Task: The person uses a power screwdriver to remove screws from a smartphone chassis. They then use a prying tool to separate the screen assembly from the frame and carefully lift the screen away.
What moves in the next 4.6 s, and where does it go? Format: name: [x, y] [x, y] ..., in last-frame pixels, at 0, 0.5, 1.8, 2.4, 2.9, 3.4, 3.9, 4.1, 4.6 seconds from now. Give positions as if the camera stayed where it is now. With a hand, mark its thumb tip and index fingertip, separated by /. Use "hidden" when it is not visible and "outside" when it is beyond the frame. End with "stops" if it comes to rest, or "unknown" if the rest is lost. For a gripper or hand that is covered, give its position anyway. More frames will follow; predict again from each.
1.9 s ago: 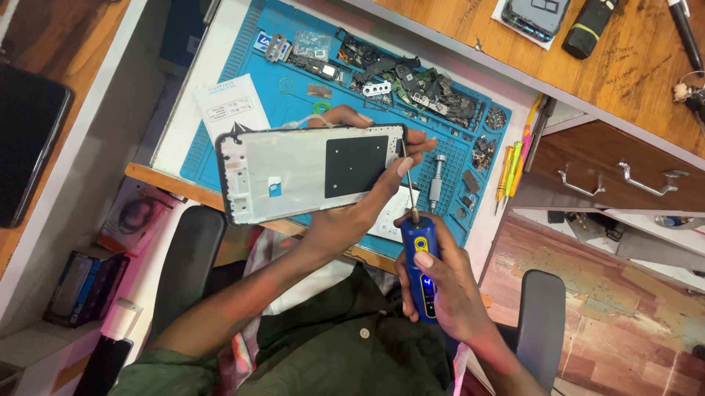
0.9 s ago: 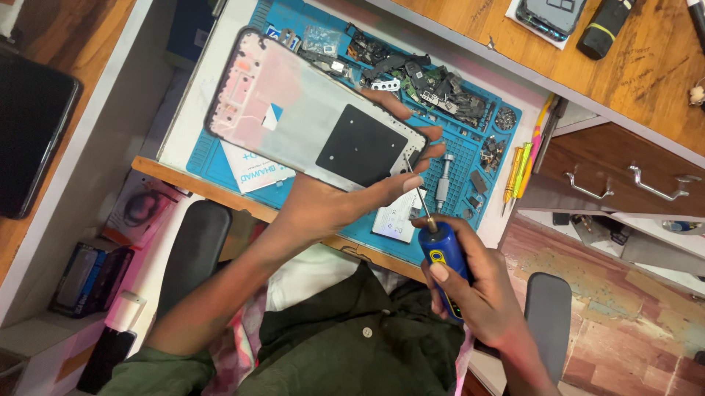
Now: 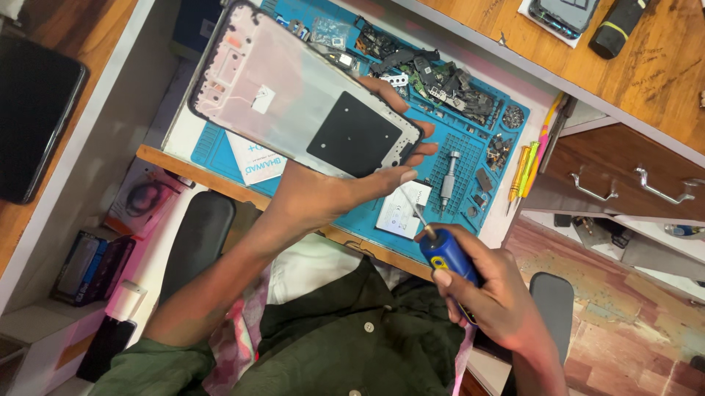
silver phone chassis with black pad: [303, 98] [312, 105] [310, 109] [305, 123] [312, 125] [312, 137] [314, 118] [319, 120] [315, 132]
blue power screwdriver: [452, 270] [463, 272] [463, 269] [460, 267] [469, 269] [456, 268] [469, 270] [467, 274] [464, 275]
left hand: [409, 171]/[399, 106] [418, 207]/[401, 106] [411, 176]/[390, 107] [414, 171]/[389, 112] [415, 176]/[393, 116] [413, 173]/[389, 123] [418, 176]/[394, 115] [419, 179]/[398, 115] [417, 174]/[392, 121]
right hand: [436, 273]/[427, 236] [447, 278]/[432, 241] [446, 267]/[433, 231] [444, 264]/[432, 227] [454, 267]/[439, 234] [443, 260]/[429, 227] [454, 267]/[439, 229] [453, 270]/[438, 234] [447, 267]/[437, 230]

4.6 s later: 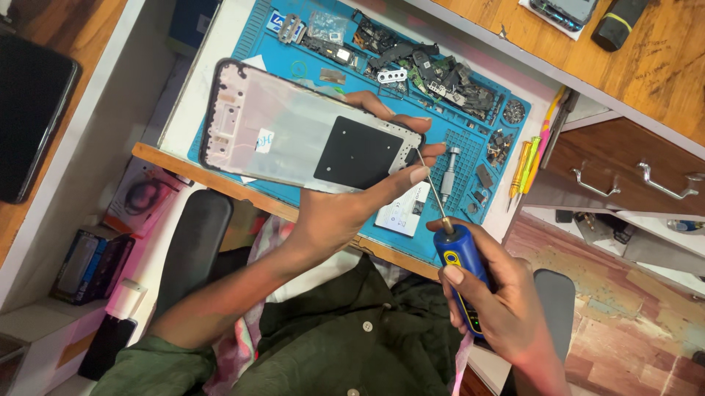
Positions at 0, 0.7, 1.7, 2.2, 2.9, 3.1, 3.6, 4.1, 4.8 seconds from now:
silver phone chassis with black pad: [312, 131] [303, 151] [299, 206] [305, 215] [308, 218] [310, 218] [307, 223] [303, 215] [307, 215]
blue power screwdriver: [464, 275] [465, 280] [444, 287] [423, 282] [421, 283] [422, 282] [421, 282] [424, 283] [430, 287]
left hand: [416, 173]/[390, 119] [416, 172]/[397, 130] [426, 182]/[438, 133] [411, 175]/[433, 131] [411, 179]/[432, 125] [411, 191]/[437, 144] [416, 190]/[430, 139] [409, 178]/[417, 118] [415, 189]/[422, 117]
right hand: [446, 267]/[436, 229] [451, 271]/[432, 229] [438, 282]/[411, 238] [417, 271]/[402, 229] [416, 274]/[403, 228] [416, 274]/[405, 228] [416, 273]/[404, 229] [414, 274]/[406, 224] [419, 280]/[424, 208]

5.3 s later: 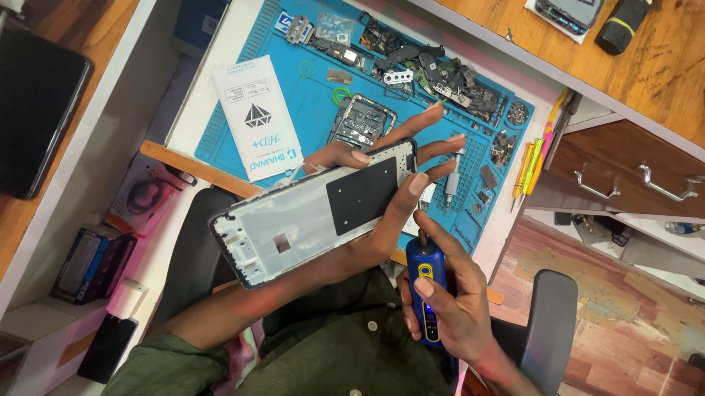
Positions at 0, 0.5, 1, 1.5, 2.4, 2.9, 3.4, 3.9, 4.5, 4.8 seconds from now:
silver phone chassis with black pad: [316, 212] [313, 216] [314, 216] [320, 217] [316, 198] [322, 152] [344, 106] [364, 116] [362, 113] [361, 110]
blue power screwdriver: [428, 287] [428, 286] [431, 287] [434, 289] [438, 286] [464, 263] [468, 236] [483, 219] [468, 242] [479, 246]
left hand: [423, 184]/[424, 125] [423, 191]/[428, 120] [426, 188]/[432, 122] [424, 186]/[433, 126] [431, 177]/[438, 132] [427, 170]/[401, 143] [391, 151]/[411, 132] [393, 171]/[430, 155] [387, 173]/[429, 141] [381, 169]/[426, 140]
right hand: [419, 279]/[419, 216] [420, 280]/[420, 216] [425, 278]/[427, 207] [427, 282]/[430, 207] [429, 277]/[432, 209] [446, 260]/[451, 197] [449, 243]/[454, 180] [466, 224]/[478, 168] [454, 254]/[453, 198] [459, 254]/[458, 197]

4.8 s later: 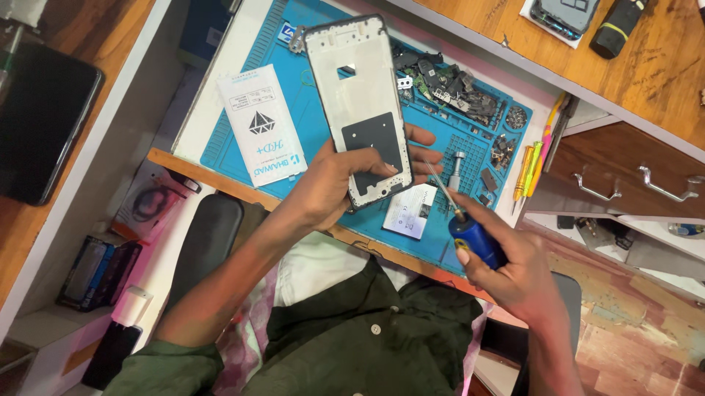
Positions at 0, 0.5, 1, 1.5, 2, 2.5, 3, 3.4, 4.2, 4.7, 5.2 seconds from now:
silver phone chassis with black pad: [359, 112] [372, 121] [372, 122] [369, 121] [381, 127] [388, 132] [390, 135] [387, 166] [376, 164] stops
blue power screwdriver: [477, 243] [463, 237] [465, 243] [467, 241] [463, 243] [461, 241] [461, 243] [454, 244] stops
left hand: [380, 169]/[423, 140] [385, 180]/[420, 161] [385, 185]/[426, 159] [387, 186]/[432, 145] [394, 189]/[438, 160] [403, 197]/[448, 163] [428, 186]/[454, 137] [427, 172]/[432, 128] [414, 165]/[417, 136] [417, 167]/[419, 137] [418, 167]/[419, 142]
right hand: [458, 251]/[456, 196] [449, 247]/[446, 192] [450, 256]/[451, 199] [452, 251]/[457, 193] [444, 252]/[453, 199] [447, 247]/[461, 198] [446, 245]/[463, 189] [437, 250]/[443, 193] [434, 244]/[435, 201] [438, 245]/[438, 200] [433, 242]/[433, 199]

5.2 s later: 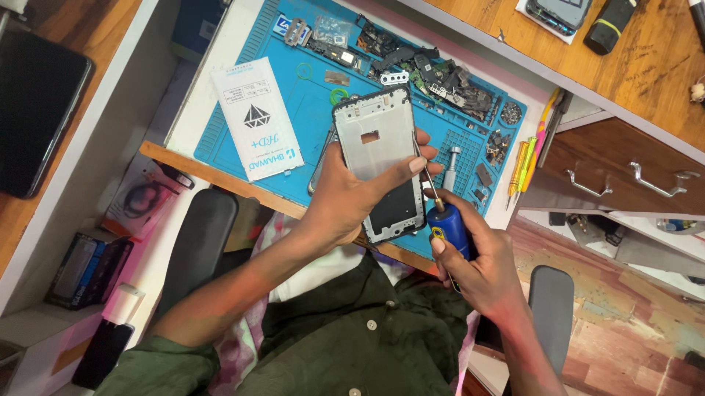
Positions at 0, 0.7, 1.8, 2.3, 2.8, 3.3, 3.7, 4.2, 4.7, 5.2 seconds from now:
silver phone chassis with black pad: [379, 164] [395, 178] [385, 201] [388, 234] [373, 200] [384, 188] [387, 159] [391, 184] [372, 223] [366, 261]
blue power screwdriver: [451, 239] [454, 236] [507, 235] [521, 233] [557, 186] [664, 51] [660, 84] stops
small dark prying blade: [485, 175] [485, 175] [485, 175] [485, 175] [485, 175] [485, 175] [485, 175] [495, 187] [450, 199] [393, 213]
left hand: [419, 162]/[419, 137] [430, 176]/[431, 157] [403, 118]/[467, 161] [424, 148]/[492, 176] [383, 120]/[446, 169] [366, 131]/[423, 121] [380, 210]/[380, 108] [393, 224]/[346, 165] [387, 283]/[332, 213] [328, 192]/[398, 172]
right hand: [433, 239]/[433, 195] [437, 233]/[444, 188] [489, 248]/[500, 185] [500, 243]/[518, 184] [545, 184]/[571, 142] [643, 74]/[681, 47] [642, 84]/[692, 63] [494, 186]/[493, 176] [455, 202]/[450, 194] [402, 215]/[394, 209]

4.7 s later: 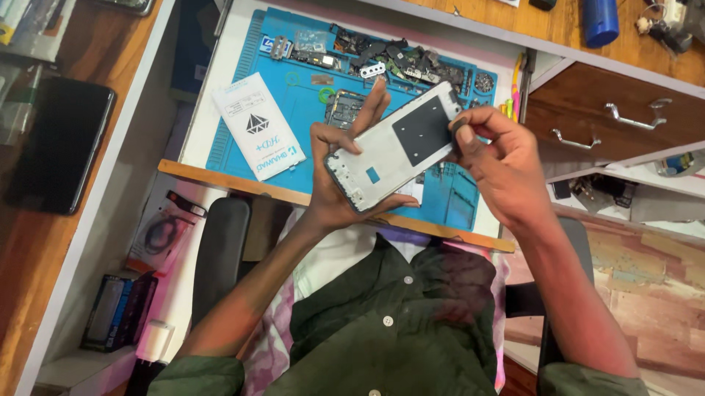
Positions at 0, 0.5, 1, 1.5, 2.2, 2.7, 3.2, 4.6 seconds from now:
silver phone chassis with black pad: [397, 147] [394, 193] [377, 171] [385, 182] [386, 184] [374, 186] [381, 209] [388, 199]
small dark prying blade: [457, 124] [412, 140] [432, 179] [412, 184] [508, 169] [444, 172] [364, 176] [367, 185]
left hand: [417, 200]/[362, 142] [354, 132]/[409, 111] [338, 119]/[379, 97] [369, 146]/[402, 118] [346, 126]/[393, 109] [324, 121]/[380, 118] [337, 146]/[390, 158] [342, 157]/[392, 166]
right hand: [461, 131]/[456, 128] [419, 144]/[411, 144] [436, 170]/[415, 169] [402, 177]/[406, 165] [497, 156]/[495, 148] [620, 166]/[628, 153] [373, 184]/[382, 166] [372, 191]/[378, 177]

